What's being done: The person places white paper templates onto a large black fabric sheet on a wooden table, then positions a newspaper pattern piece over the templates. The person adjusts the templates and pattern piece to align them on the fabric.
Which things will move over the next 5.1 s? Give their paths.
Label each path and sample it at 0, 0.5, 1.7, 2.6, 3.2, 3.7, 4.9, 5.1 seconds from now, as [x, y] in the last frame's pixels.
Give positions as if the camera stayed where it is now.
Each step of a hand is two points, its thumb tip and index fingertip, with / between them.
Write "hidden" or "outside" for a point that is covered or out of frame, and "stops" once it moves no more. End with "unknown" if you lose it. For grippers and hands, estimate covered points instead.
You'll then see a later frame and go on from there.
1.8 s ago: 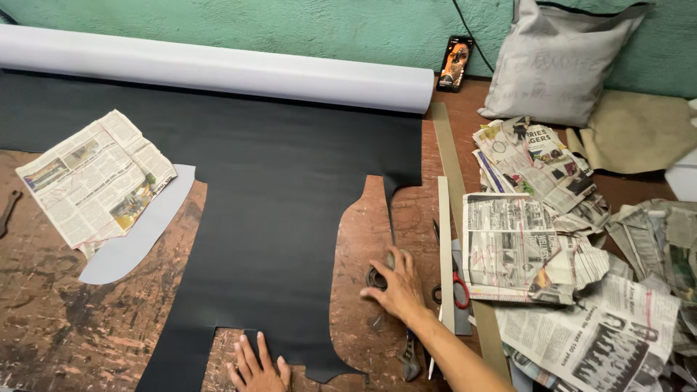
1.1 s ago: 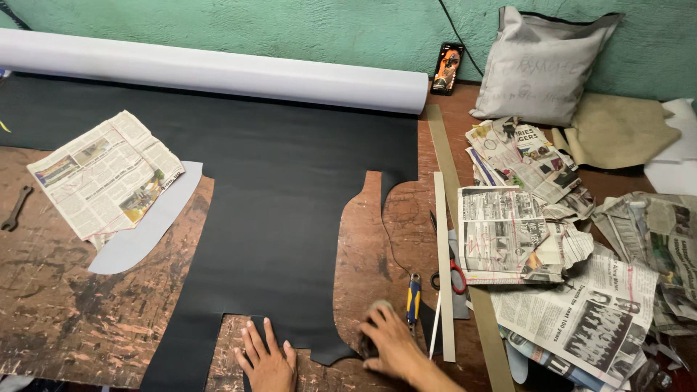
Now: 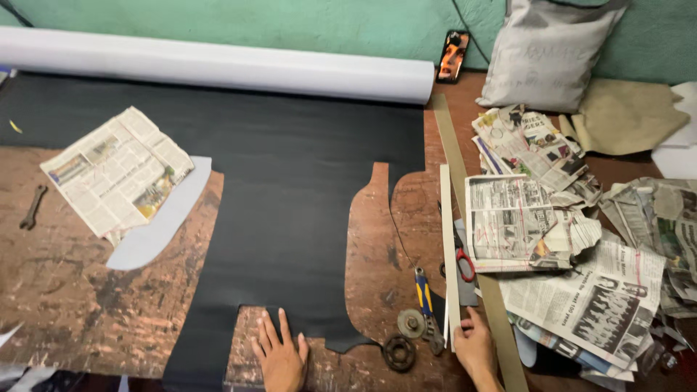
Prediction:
dark metal ring weight: [399, 353] [399, 353] [409, 368] [424, 370] stops
short cream strip: [450, 257] [413, 260] [372, 288] [399, 261] [402, 261] [408, 259] [418, 276] [418, 276]
curved white template with notches: [166, 220] [166, 220] [166, 220] [166, 220] [166, 220] hidden [182, 224] [188, 219]
left hand: [303, 327]/[280, 300] [329, 323]/[326, 310] [370, 329]/[368, 323] [340, 337]/[342, 334] [342, 336]/[345, 333] [261, 294]/[265, 286] [181, 244]/[176, 230] [184, 234]/[184, 224]
right hand: [454, 322]/[468, 300] [406, 321]/[404, 309] [415, 330]/[422, 303] [378, 325]/[395, 295] [385, 328]/[399, 295] [381, 320]/[402, 290] [344, 336]/[350, 308] [343, 336]/[350, 306]

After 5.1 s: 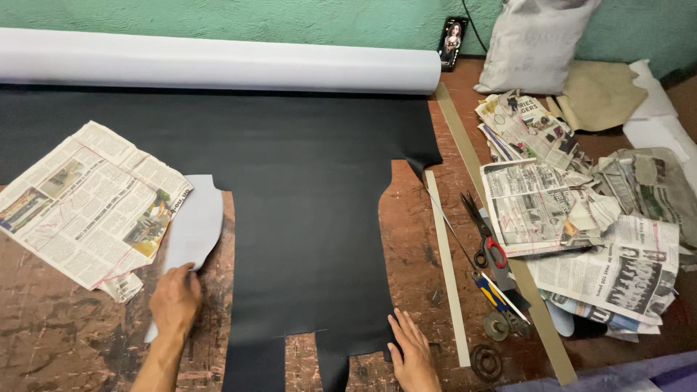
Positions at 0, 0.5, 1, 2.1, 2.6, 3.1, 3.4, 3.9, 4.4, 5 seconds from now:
curved white template with notches: [190, 245] [333, 277] [345, 263] [364, 334] [466, 362] outside outside [371, 349] [380, 326] [379, 275]
left hand: [198, 264]/[194, 252] [372, 319]/[360, 305] [371, 292]/[353, 258] [383, 356]/[386, 340] [343, 307]/[344, 299] [355, 312]/[354, 288] [351, 330]/[349, 298] [362, 354]/[364, 336] [369, 332]/[362, 331] [361, 245]/[359, 214]
right hand: [388, 340]/[388, 309] [388, 339]/[388, 305] [389, 340]/[391, 312] [398, 357]/[393, 328] unknown

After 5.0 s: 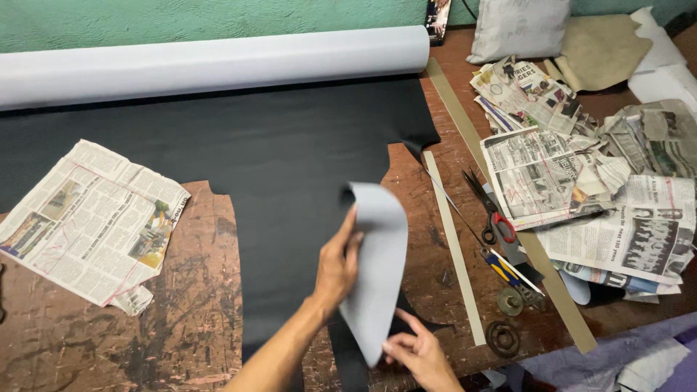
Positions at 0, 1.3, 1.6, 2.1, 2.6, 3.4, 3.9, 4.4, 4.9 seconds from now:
curved white template with notches: [378, 265] [392, 283] [353, 259] [358, 246] [366, 248] [364, 247] [362, 227] stops
left hand: [358, 236]/[352, 205] [367, 250]/[388, 265] [371, 239]/[360, 225] [373, 305]/[356, 253] [379, 310]/[363, 257] [350, 214]/[344, 194] [359, 232]/[345, 209] [372, 297]/[349, 267] [367, 299]/[347, 266]
right hand: [385, 346]/[393, 310] [375, 319]/[380, 300] [380, 309]/[381, 292] [381, 314]/[381, 304] [407, 297]/[406, 297] [384, 312]/[401, 304] [383, 314]/[399, 304] [406, 296]/[408, 296] [575, 260]/[575, 256]

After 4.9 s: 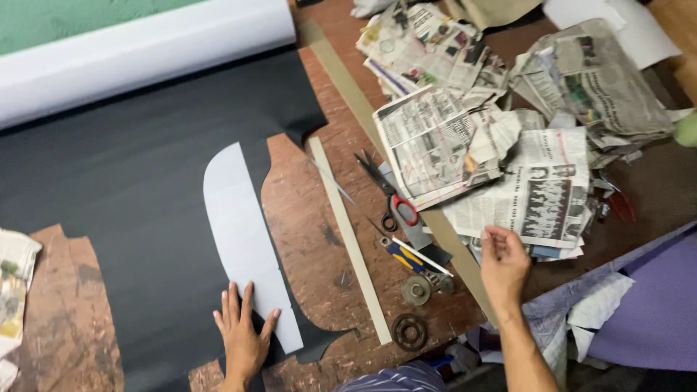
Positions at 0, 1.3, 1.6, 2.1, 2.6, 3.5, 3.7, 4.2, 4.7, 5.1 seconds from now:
long tan strip: [406, 183] [406, 183] [406, 183] [406, 183] [403, 174] [352, 198] stops
folded newspaper pattern piece: [441, 145] [442, 78] [475, 41] [481, 66] stops
newspaper sheet with group photo: [523, 194] [523, 194] [523, 194] [523, 194] [523, 194] [523, 194] [523, 194] [500, 186] [520, 159] [516, 156]
right hand: [486, 233]/[487, 228] [453, 48]/[457, 30] [508, 32]/[533, 22] [547, 144]/[545, 139] [464, 287]/[482, 258] [402, 291]/[417, 267] [463, 248]/[472, 240] [487, 214]/[488, 207] [521, 160]/[517, 154] [503, 153]/[487, 154]

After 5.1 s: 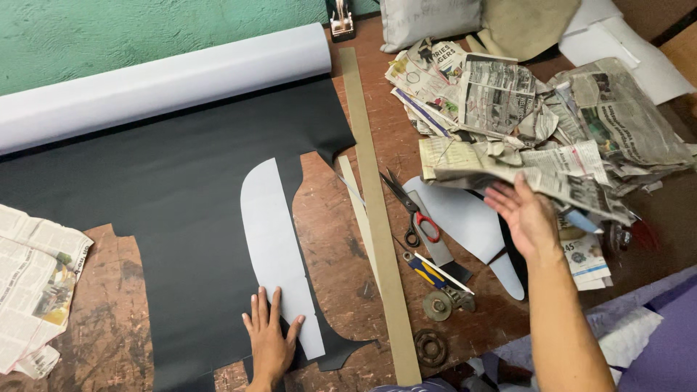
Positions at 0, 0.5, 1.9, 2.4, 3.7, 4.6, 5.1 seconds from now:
curved white template with black back: hidden hidden hidden hidden [372, 262] [390, 239] [367, 243]
folded white and black cut pieces: [463, 220] [463, 220] [469, 252] [494, 219] [338, 284] [359, 291] [346, 305]
newspaper sheet with group photo: [534, 177] [520, 199] [512, 208] [536, 178] [485, 247] stops
left hand: [302, 318]/[276, 289] [301, 317]/[275, 288] [302, 316]/[276, 288] [303, 315]/[277, 286] [314, 308]/[309, 300] [341, 327]/[328, 308] [331, 353]/[310, 342]
right hand: [521, 176]/[506, 177] [500, 209]/[487, 209] [492, 204]/[502, 189] [532, 196]/[533, 177] [371, 293]/[367, 285] [391, 283]/[385, 269] [376, 288]/[371, 271]

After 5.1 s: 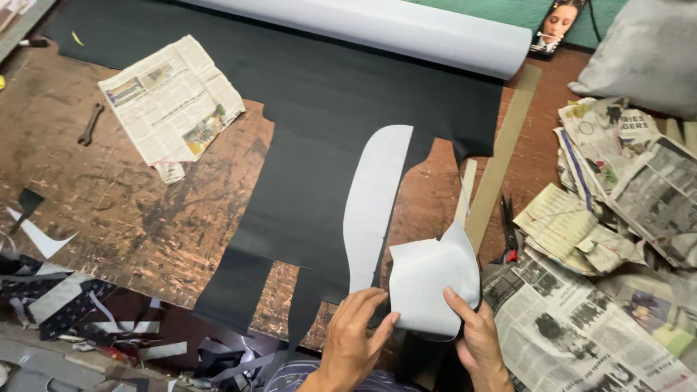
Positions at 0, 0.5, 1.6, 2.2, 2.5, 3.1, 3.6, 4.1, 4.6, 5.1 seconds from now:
curved white template with black back: [463, 250] [466, 256] [405, 259] [406, 252] [420, 256] [300, 190] [313, 220] [310, 209] [300, 236] [338, 214]
folded white and black cut pieces: [427, 287] [420, 285] [88, 168] [50, 224] [101, 204] [123, 194] stops
left hand: [395, 316]/[381, 295] [385, 316]/[374, 279] [28, 181]/[4, 160] outside [60, 187]/[26, 176] [244, 192]/[247, 180] [279, 253]/[274, 225] [292, 144]/[312, 131] [302, 259]/[305, 222] [337, 240]/[342, 190]
right hand: [449, 292]/[447, 276] [443, 288]/[440, 279] [400, 268]/[412, 259] [398, 265]/[413, 259] [418, 265]/[429, 255] [316, 233]/[299, 197] [341, 290]/[351, 265] [297, 257]/[300, 258] [303, 293]/[318, 276] [343, 297]/[349, 287]

